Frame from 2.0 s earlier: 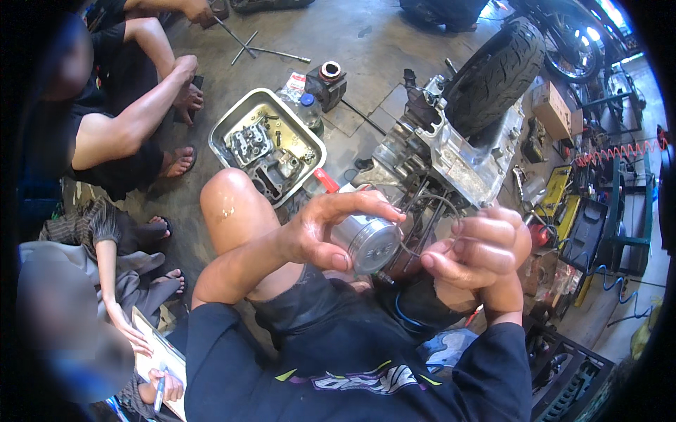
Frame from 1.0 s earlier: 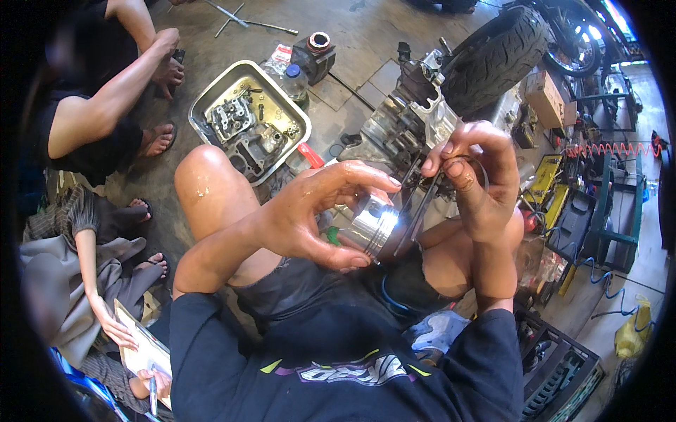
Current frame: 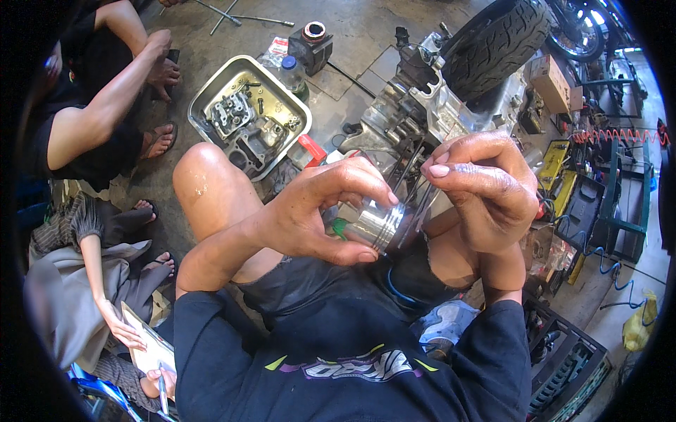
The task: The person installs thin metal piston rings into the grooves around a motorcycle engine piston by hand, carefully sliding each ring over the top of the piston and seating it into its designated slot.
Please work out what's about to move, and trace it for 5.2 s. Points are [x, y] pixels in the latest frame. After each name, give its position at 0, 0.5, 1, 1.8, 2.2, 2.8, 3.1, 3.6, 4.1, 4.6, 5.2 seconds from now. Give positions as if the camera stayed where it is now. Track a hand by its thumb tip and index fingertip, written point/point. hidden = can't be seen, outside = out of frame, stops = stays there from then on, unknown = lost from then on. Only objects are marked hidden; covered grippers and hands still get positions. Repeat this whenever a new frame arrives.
silver metal piston: [377, 225] [378, 225] [373, 225] [369, 216] [369, 216] [372, 227] [372, 223] [370, 224] [372, 224] [373, 216] [365, 212]
thin metal piston ring: [420, 195] [414, 201] [401, 188] [397, 181] [400, 189] [414, 195] [401, 196] [403, 204] [402, 205] [400, 184] [396, 170]
right hand: [432, 186]/[430, 167] [425, 190]/[420, 172] [414, 190]/[401, 163] [418, 174]/[397, 138] [428, 177]/[404, 152] [423, 175]/[418, 152] [422, 181]/[413, 165] [416, 179]/[405, 166] [420, 179]/[404, 165] [414, 163]/[395, 146] [413, 169]/[395, 128]

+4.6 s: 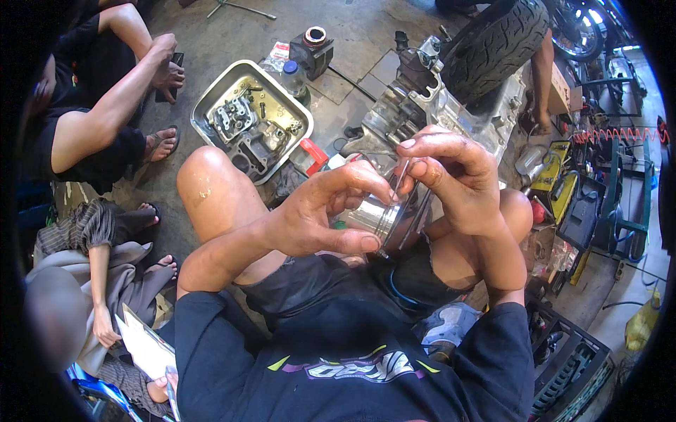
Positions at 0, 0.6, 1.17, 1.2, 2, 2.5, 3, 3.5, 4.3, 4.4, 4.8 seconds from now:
silver metal piston: [374, 217] [366, 213] [366, 209] [366, 209] [362, 188] [354, 153] [355, 154] [356, 155] [346, 145] [345, 144] [343, 134]
thin metal piston ring: [399, 186] [396, 172] [388, 188] [388, 188] [379, 184] [372, 150] [370, 150] [370, 153] [362, 140] [361, 138] [357, 128]
left hand: [370, 252]/[392, 199] [364, 252]/[383, 196] [359, 252]/[384, 153] [358, 252]/[384, 154] [362, 229]/[383, 150] [369, 182]/[364, 111] [364, 185]/[358, 115] [365, 187]/[354, 117] [361, 176]/[336, 107] [358, 174]/[333, 106] [349, 165]/[322, 97]
right hand: [413, 165]/[394, 148] [412, 171]/[394, 131] [396, 165]/[389, 147] [396, 165]/[391, 149] [398, 180]/[389, 159] [384, 185]/[391, 163] [378, 178]/[393, 163] [379, 182]/[394, 167] [372, 170]/[384, 156] [370, 168]/[382, 156] [370, 162]/[378, 149]

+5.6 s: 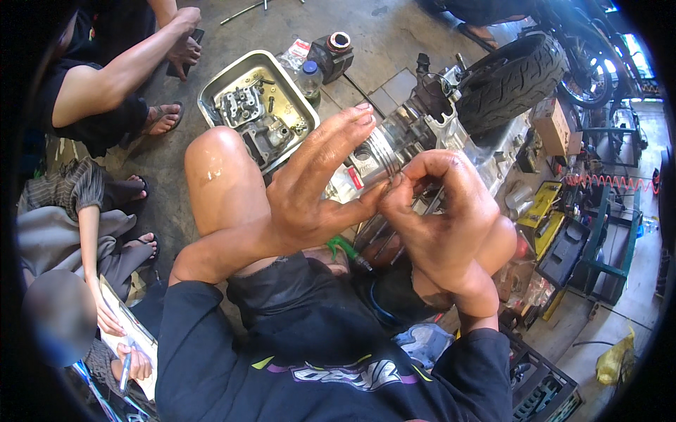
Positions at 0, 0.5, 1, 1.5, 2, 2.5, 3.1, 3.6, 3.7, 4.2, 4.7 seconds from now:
silver metal piston: [375, 157] [381, 159] [383, 153] [381, 149] [380, 150] [376, 157] [377, 166] [373, 133] stops
thin metal piston ring: [389, 153] [394, 155] [396, 149] [394, 145] [394, 144] [391, 153] [393, 163] [383, 128] [385, 129] stops
left hand: [380, 175]/[371, 118] [380, 181]/[375, 120] [384, 181]/[375, 117] [382, 179]/[371, 112] [382, 177]/[372, 112] [385, 188]/[373, 113] [381, 195]/[377, 121] [343, 116]/[377, 117] [345, 115]/[379, 118] [350, 121]/[382, 119] [381, 157]/[364, 91]
right hand: [403, 176]/[417, 170] [408, 186]/[418, 174] [405, 176]/[421, 173] [406, 176]/[416, 167] [399, 183]/[409, 174] [395, 193]/[415, 140] [390, 199]/[399, 143] [401, 159]/[405, 145] [404, 157]/[405, 146] [403, 161]/[408, 150] [413, 162]/[429, 156]

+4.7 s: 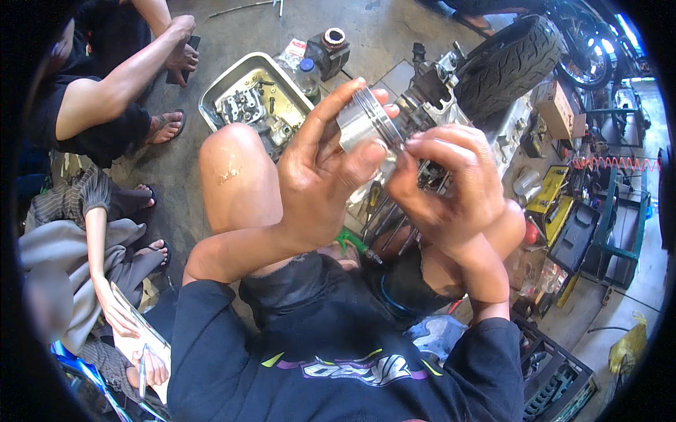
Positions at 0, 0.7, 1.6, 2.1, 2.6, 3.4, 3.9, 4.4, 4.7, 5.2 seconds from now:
silver metal piston: [369, 123] [390, 148] [393, 167] [398, 191] [398, 187] [387, 145] [392, 155] [395, 185] [394, 191] [397, 202]
thin metal piston ring: [382, 118] [402, 143] [409, 166] [414, 190] [413, 187] [390, 142] [399, 154] [408, 184] [412, 190] [416, 201]
left hand: [376, 144]/[357, 82] [388, 173]/[387, 112] [393, 212]/[377, 136] [389, 233]/[389, 164] [387, 232]/[387, 160] [346, 126]/[399, 120] [361, 164]/[390, 129] [385, 224]/[387, 151] [391, 236]/[389, 161] [397, 250]/[399, 180]
right hand: [410, 148]/[424, 140] [415, 157]/[430, 152] [404, 208]/[417, 116] [408, 215]/[407, 153] [403, 209]/[410, 153] [406, 180]/[416, 119] [406, 190]/[414, 120] [404, 212]/[417, 142] [408, 220]/[419, 147] [407, 227]/[422, 165]

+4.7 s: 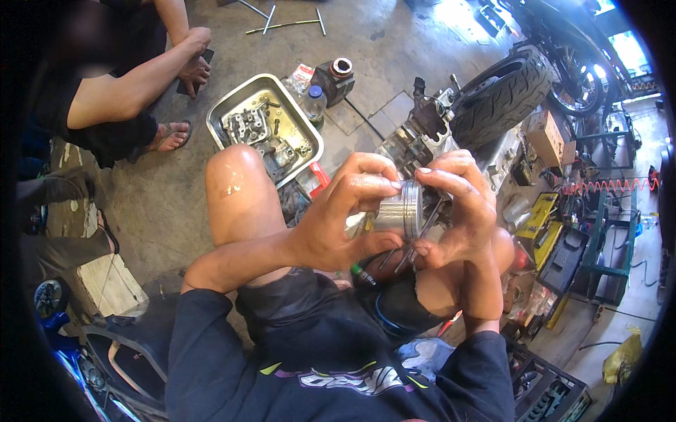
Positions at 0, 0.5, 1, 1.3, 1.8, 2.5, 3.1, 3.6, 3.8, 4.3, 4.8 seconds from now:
silver metal piston: [397, 210] [399, 220] [398, 223] [398, 225] [399, 225] [399, 218] [385, 201] [379, 190] [377, 189] [378, 189] [388, 204]
thin metal piston ring: [412, 210] [415, 220] [414, 222] [415, 224] [415, 224] [411, 220] hidden hidden hidden hidden hidden
thin metal piston ring: hidden hidden hidden hidden hidden hidden hidden hidden hidden [460, 119] [427, 179]
left hand: [393, 249]/[394, 184] [397, 262]/[402, 201] [395, 261]/[405, 206] [395, 262]/[405, 208] [394, 261]/[406, 208] [396, 256]/[398, 181] [384, 229]/[382, 175] [383, 219]/[379, 162] [384, 220]/[377, 158] [380, 223]/[376, 157] [387, 235]/[398, 172]
right hand: [408, 237]/[419, 173] [407, 243]/[421, 189] [404, 247]/[418, 192] [404, 247]/[416, 195] [403, 248]/[418, 195] [409, 238]/[418, 197] [448, 183]/[461, 143] [436, 103]/[441, 96] [433, 101]/[438, 97] [459, 120]/[459, 113] [435, 165]/[433, 157]

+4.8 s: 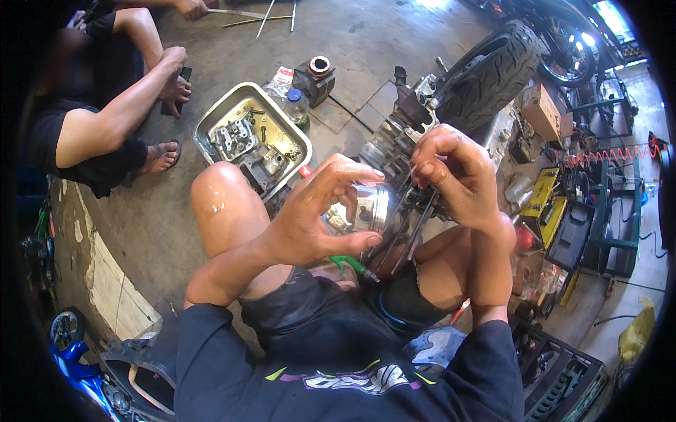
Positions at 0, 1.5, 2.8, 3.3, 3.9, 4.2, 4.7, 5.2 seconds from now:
silver metal piston: [372, 210] [372, 234] [374, 236] [373, 225] [371, 216] [372, 216] [369, 215] [358, 199]
thin metal piston ring: [411, 179] [399, 207] [401, 206] [400, 198] [398, 188] [404, 189] [403, 190] [378, 160]
left hand: [374, 242]/[378, 176] [362, 257]/[390, 203] [371, 266]/[391, 213] [372, 251]/[384, 203] [375, 242]/[384, 194] [374, 241]/[386, 193] [375, 234]/[383, 195] [364, 213]/[365, 174]
right hand: [418, 163]/[415, 155] [419, 185]/[415, 175] [408, 212]/[400, 209] [409, 202]/[395, 201] [407, 207]/[396, 195] [412, 194]/[401, 192] [418, 196]/[404, 197] [387, 196]/[392, 163]

